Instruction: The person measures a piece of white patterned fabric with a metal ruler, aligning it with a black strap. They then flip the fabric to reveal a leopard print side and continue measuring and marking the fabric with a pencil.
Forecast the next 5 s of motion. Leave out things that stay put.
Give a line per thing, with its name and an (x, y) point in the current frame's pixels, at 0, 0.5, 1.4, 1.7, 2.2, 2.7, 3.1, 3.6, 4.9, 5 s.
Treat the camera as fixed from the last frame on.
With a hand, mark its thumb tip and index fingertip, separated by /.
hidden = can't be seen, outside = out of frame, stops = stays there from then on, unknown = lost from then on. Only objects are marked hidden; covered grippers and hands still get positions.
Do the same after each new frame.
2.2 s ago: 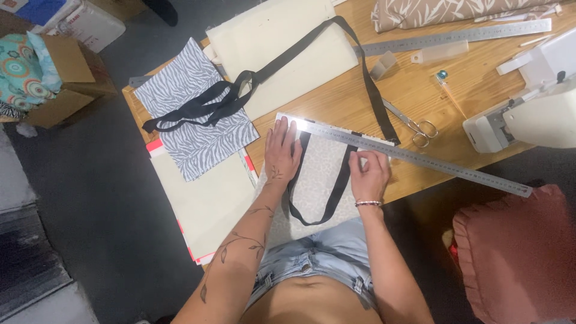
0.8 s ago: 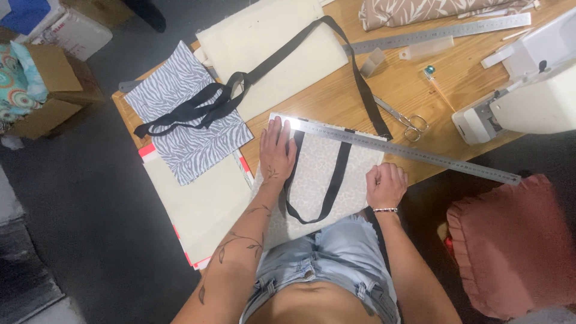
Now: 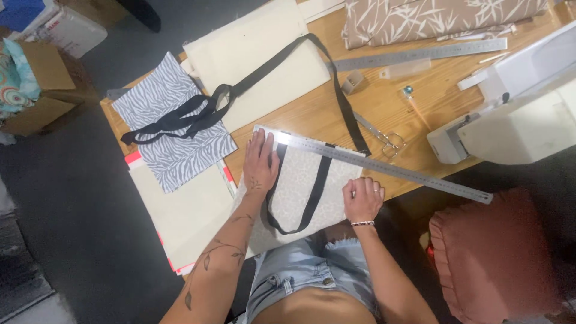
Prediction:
right hand: (351, 181)/(355, 192) (353, 182)/(359, 172) (354, 184)/(355, 165) (353, 183)/(353, 166) (353, 183)/(353, 165) (353, 184)/(358, 165) (353, 184)/(354, 164) (352, 184)/(348, 162) (346, 185)/(337, 159) (346, 185)/(339, 158)

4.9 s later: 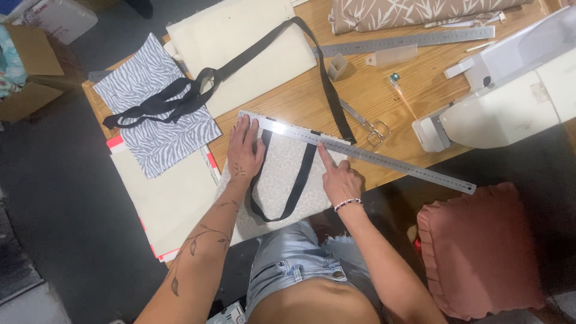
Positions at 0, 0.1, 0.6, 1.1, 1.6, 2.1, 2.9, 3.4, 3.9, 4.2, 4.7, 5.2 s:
left hand: (260, 140)/(257, 120) (260, 140)/(257, 120) (260, 139)/(257, 120) (261, 140)/(257, 120) (261, 140)/(257, 121) (259, 139)/(256, 120) (261, 142)/(255, 121) (263, 142)/(256, 122) (263, 144)/(255, 123) (263, 145)/(254, 123) (265, 147)/(256, 123) (294, 297)/(304, 287)
right hand: (329, 173)/(321, 146) (330, 173)/(323, 146) (331, 172)/(334, 141) (332, 172)/(336, 140) (331, 172)/(335, 142) (323, 174)/(323, 147) (315, 167)/(321, 147) (318, 167)/(322, 147) (317, 167)/(321, 147) (316, 166)/(321, 146) (314, 169)/(318, 148) (318, 169)/(322, 146)

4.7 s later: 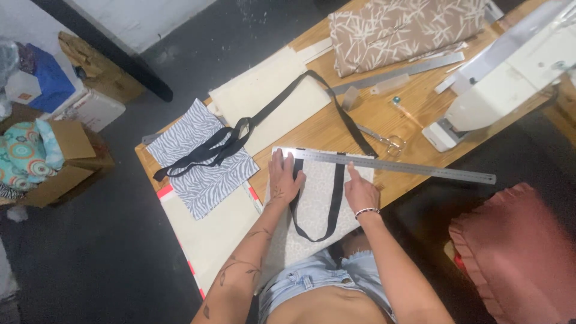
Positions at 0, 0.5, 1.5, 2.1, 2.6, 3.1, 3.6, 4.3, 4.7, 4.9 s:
left hand: (302, 172)/(290, 154) (370, 287)/(374, 281) (215, 318)/outside (192, 204)/(190, 217) (183, 213)/(183, 224) unknown

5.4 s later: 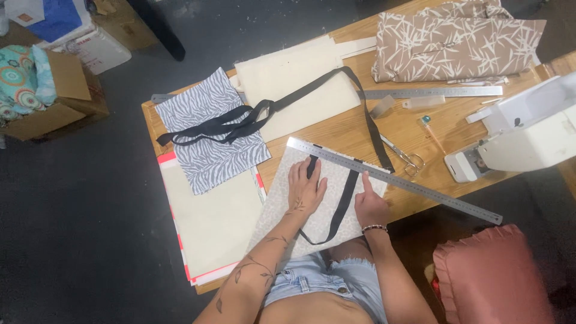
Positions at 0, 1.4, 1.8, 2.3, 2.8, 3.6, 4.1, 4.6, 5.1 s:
long metal ruler: (395, 180) (395, 180) (395, 180) (395, 180) (397, 180) (389, 155) stops
right hand: (363, 193)/(366, 172) (363, 193)/(368, 173) (361, 192)/(365, 171) (364, 190)/(366, 173) (372, 179)/(374, 166) (373, 149)/(376, 139) (370, 144)/(373, 137) (348, 185)/(353, 174) (348, 180)/(355, 166)

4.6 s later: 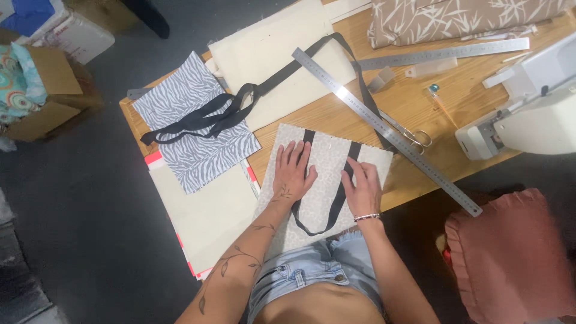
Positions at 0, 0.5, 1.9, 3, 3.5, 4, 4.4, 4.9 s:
long metal ruler: (387, 132) (387, 132) (387, 132) (387, 132) (387, 132) (389, 135) (393, 135) (390, 158)
right hand: (344, 173)/(349, 161) (344, 168)/(351, 151) (349, 169)/(363, 153) (353, 169)/(365, 157) (353, 168)/(365, 158) (389, 147)/(397, 134) (396, 129)/(397, 129) (391, 163)/(389, 151)

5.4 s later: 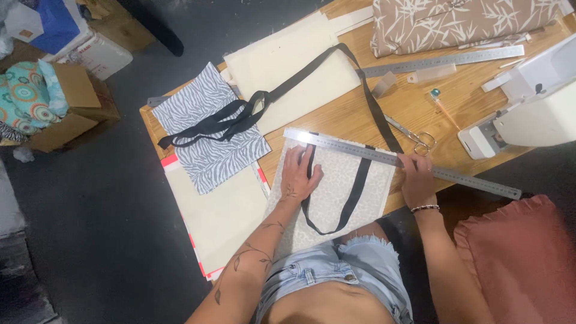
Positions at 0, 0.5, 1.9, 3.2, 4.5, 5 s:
left hand: (318, 166)/(311, 146) (320, 165)/(312, 146) (322, 166)/(312, 142) (322, 167)/(312, 142) (312, 161)/(311, 148) (309, 159)/(311, 147)

